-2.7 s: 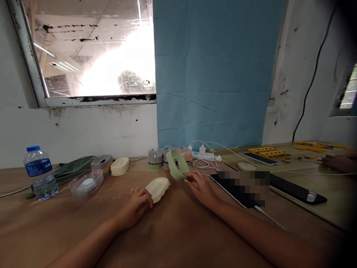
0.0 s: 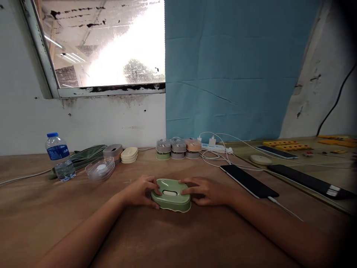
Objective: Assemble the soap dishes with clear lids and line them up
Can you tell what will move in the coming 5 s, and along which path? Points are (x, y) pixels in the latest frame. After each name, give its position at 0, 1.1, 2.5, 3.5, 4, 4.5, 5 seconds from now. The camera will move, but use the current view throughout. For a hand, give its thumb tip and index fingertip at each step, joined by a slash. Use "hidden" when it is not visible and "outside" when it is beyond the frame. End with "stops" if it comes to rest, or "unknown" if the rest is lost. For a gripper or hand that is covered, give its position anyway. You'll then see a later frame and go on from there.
clear lid with sticker: (100, 168) (104, 167) (159, 162) (171, 181) (172, 180) (171, 182) (167, 186)
left hand: (159, 209)/(162, 195) (110, 168)/(107, 168) (144, 162)/(146, 166) (159, 185)/(159, 170) (159, 180)/(160, 173) (160, 202)/(159, 172) (152, 206)/(160, 176)
right hand: (194, 199)/(182, 194) (195, 197)/(180, 189) (182, 190)/(170, 167) (189, 205)/(174, 176) (184, 202)/(172, 176) (189, 209)/(171, 180) (188, 214)/(168, 184)

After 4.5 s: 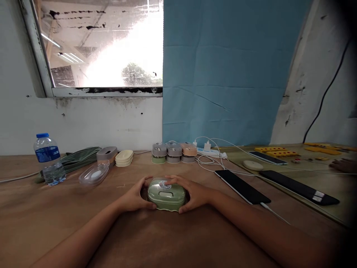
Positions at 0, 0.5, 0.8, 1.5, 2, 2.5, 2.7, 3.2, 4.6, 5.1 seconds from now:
green soap dish insert: (166, 197) (162, 201) (158, 191) (142, 158) stops
cream soap dish base: (166, 207) (161, 213) (156, 203) hidden hidden hidden hidden hidden hidden hidden
clear lid with sticker: (166, 188) (162, 192) (158, 183) (142, 155) stops
cream soap dish base: (124, 155) (124, 155) (124, 155) (124, 155) (124, 155) (121, 156) (120, 158) (153, 189) (160, 210) (161, 213)
gray soap dish insert: (107, 153) (107, 153) (107, 153) (107, 153) (107, 153) (107, 153) (107, 153) (107, 153) (162, 192) (161, 199)
left hand: (154, 208)/(154, 177) (145, 213)/(154, 181) (139, 190)/(144, 176) (121, 172)/(117, 170) (118, 170)/(117, 169) (115, 169)/(115, 167) (109, 167)/(108, 165) (109, 168)/(110, 166) (148, 201)/(153, 195) (144, 213)/(151, 203)
right hand: (183, 216)/(166, 185) (182, 221)/(162, 189) (170, 210)/(160, 187) (144, 163)/(139, 158) (132, 164)/(128, 157) (121, 162)/(122, 158) (125, 161)/(125, 159) (170, 191)/(165, 189) (186, 193)/(178, 189) (181, 216)/(165, 204)

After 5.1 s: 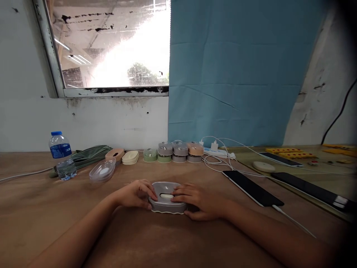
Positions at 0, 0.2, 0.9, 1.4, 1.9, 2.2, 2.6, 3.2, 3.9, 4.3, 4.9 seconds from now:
cream soap dish base: (168, 210) (166, 208) (166, 208) (166, 208) (166, 208) (166, 208) (165, 209) (164, 201) hidden hidden hidden
gray soap dish insert: (168, 197) (166, 197) (167, 196) (166, 198) (167, 198) (166, 200) (165, 199) (163, 191) (140, 150) (149, 149) (151, 150)
clear lid with sticker: (103, 170) (103, 170) (125, 154) (166, 179) (166, 187) (166, 187) (164, 189) (163, 183) (139, 146) (149, 146) (152, 146)
left hand: (151, 209)/(159, 200) (135, 176)/(139, 171) (114, 154)/(109, 154) (152, 176)/(150, 173) (152, 176)/(156, 177) (155, 188)/(161, 180) (153, 191)/(160, 180) (151, 207)/(156, 179) (146, 157)/(132, 148) (155, 150)/(144, 145) (157, 159)/(145, 145)
right hand: (188, 214)/(172, 202) (188, 212)/(172, 201) (188, 213)/(172, 201) (186, 202)/(173, 188) (185, 206)/(173, 182) (185, 207)/(172, 191) (184, 207)/(171, 194) (184, 197)/(170, 185) (183, 201)/(175, 200) (183, 200)/(177, 198) (180, 200)/(176, 196)

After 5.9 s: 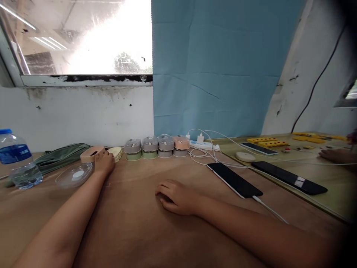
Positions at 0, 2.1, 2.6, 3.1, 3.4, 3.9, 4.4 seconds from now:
cream soap dish base: (115, 153) (145, 208) stops
pink soap dish insert: (91, 154) (97, 152) (97, 140) (114, 156) (116, 157) (117, 159) (140, 190)
smartphone on charging cable: (234, 179) (227, 176) (231, 180) (230, 179) (230, 179) (237, 181) (235, 180)
left hand: (113, 158)/(113, 158) (99, 159)/(98, 159) (100, 150)/(95, 145) (112, 173)/(112, 165) (113, 176)/(116, 168) (114, 176)/(117, 167) (122, 205)/(132, 195)
right hand: (163, 200)/(156, 196) (227, 186)/(226, 174) (245, 182)/(246, 185) unknown

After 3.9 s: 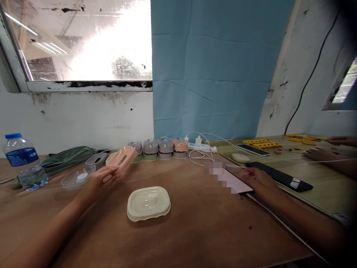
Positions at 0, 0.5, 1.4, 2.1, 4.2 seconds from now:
cream soap dish base: (148, 203) (148, 203) (148, 203) (149, 213) hidden
pink soap dish insert: (121, 160) (143, 188) (148, 199) (148, 197) (144, 185)
clear lid with sticker: (78, 177) (78, 177) (80, 175) (100, 155) (144, 168)
left hand: (118, 176)/(120, 168) (127, 202)/(136, 193) (87, 177)/(87, 176) (92, 162)/(90, 166) (137, 193)/(144, 181)
right hand: (237, 174)/(238, 172) (161, 209)/(154, 174) (165, 222)/(149, 194) (165, 220)/(155, 181) unknown

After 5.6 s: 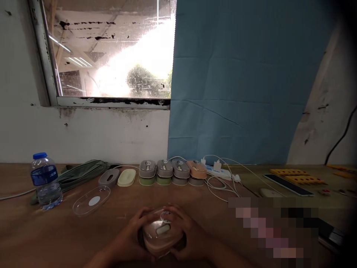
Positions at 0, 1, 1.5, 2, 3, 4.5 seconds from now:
cream soap dish base: hidden (169, 253) (170, 240) (168, 241) hidden hidden
pink soap dish insert: (163, 234) (168, 236) (170, 224) (168, 224) (131, 184) (131, 178)
clear lid with sticker: (161, 224) (168, 227) (170, 217) (168, 216) (130, 178) (132, 172)
cream soap dish base: (127, 177) (127, 180) (129, 210) outside stops
left hand: (153, 267)/(160, 216) (132, 194)/(131, 179) (131, 221)/(127, 218) (150, 250)/(152, 211) (137, 195)/(126, 185) (95, 211)/(87, 189)
right hand: (176, 255)/(162, 217) (180, 256)/(168, 224) (185, 236)/(172, 213) (187, 235)/(172, 213) (183, 231)/(174, 222) (182, 238)/(175, 238)

